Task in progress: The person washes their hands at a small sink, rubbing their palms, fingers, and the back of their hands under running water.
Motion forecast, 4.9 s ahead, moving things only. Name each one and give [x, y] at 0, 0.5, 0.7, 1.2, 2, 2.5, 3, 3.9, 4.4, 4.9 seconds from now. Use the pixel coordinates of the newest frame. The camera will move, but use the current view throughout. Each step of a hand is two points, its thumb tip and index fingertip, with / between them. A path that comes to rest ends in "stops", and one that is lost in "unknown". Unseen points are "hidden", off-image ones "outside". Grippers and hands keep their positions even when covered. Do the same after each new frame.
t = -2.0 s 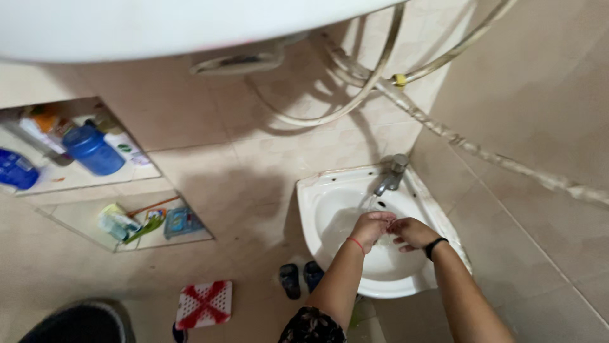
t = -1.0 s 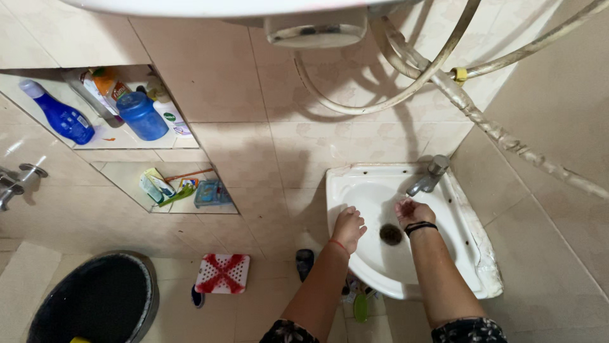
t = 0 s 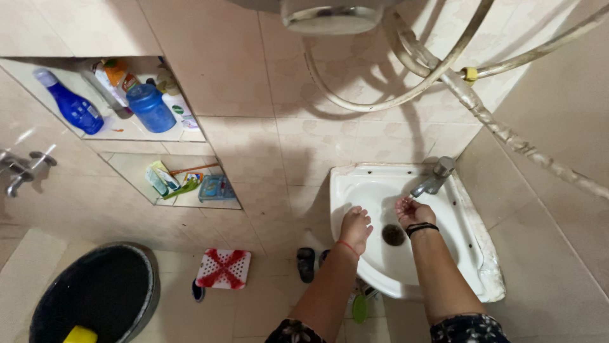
left hand: [366, 216]/[365, 209] [365, 217]/[365, 207] [367, 218]/[366, 211] [383, 220]/[385, 217] [400, 208]/[400, 194] [390, 216]/[391, 212] [420, 211]/[422, 204] [384, 225]/[387, 221] [348, 208]/[350, 194] [352, 212]/[353, 199]
right hand: [410, 199]/[407, 198] [386, 202]/[377, 202] [408, 201]/[404, 199] [397, 228]/[394, 237] [419, 216]/[410, 216] [418, 204]/[411, 203] [442, 223]/[432, 225] [416, 202]/[409, 200] [420, 205]/[415, 203] [410, 208]/[401, 211]

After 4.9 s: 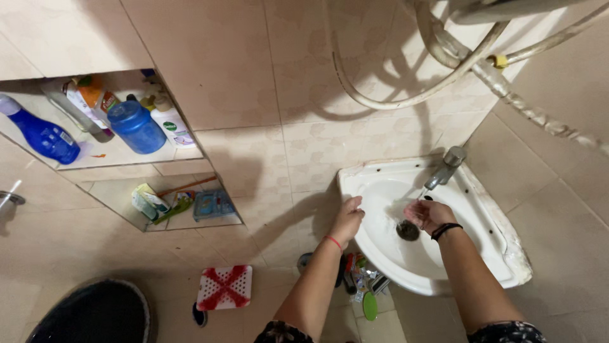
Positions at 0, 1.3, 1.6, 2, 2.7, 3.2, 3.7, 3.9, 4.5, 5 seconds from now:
chrome tap knob: [455, 155] [455, 155] [455, 155] [455, 155] [455, 155] [455, 155] [456, 159] [452, 164] [445, 162] [445, 164]
left hand: [365, 212]/[364, 198] [385, 243]/[384, 228] [386, 239]/[385, 225] [402, 234]/[402, 220] [394, 215]/[394, 205] [433, 209]/[439, 213] [415, 196]/[421, 196] [416, 198]/[423, 198] [409, 198]/[411, 197] [415, 203]/[421, 202]
right hand: [420, 202]/[412, 206] [424, 191]/[421, 192] [424, 224]/[422, 231] [459, 221]/[453, 221] [438, 197]/[430, 193] [461, 203]/[458, 197] [451, 158]/[448, 156] [442, 171]/[449, 167] [444, 159]/[444, 166] [419, 196]/[414, 192]

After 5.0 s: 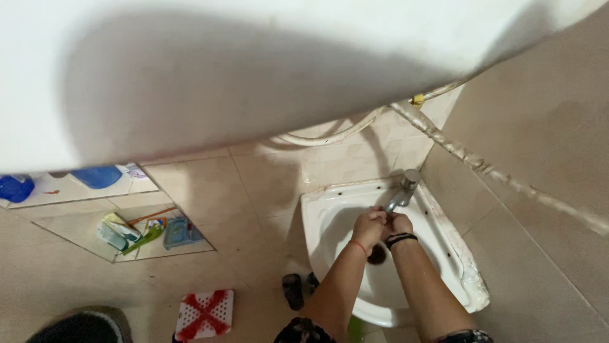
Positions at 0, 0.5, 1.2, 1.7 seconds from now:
left hand: [382, 218]/[387, 217] [359, 223]/[363, 221] [382, 222]/[378, 202] [382, 235]/[388, 204]
right hand: [389, 210]/[382, 206] [381, 216]/[378, 215] [400, 176]/[399, 177] [405, 182]/[394, 177]

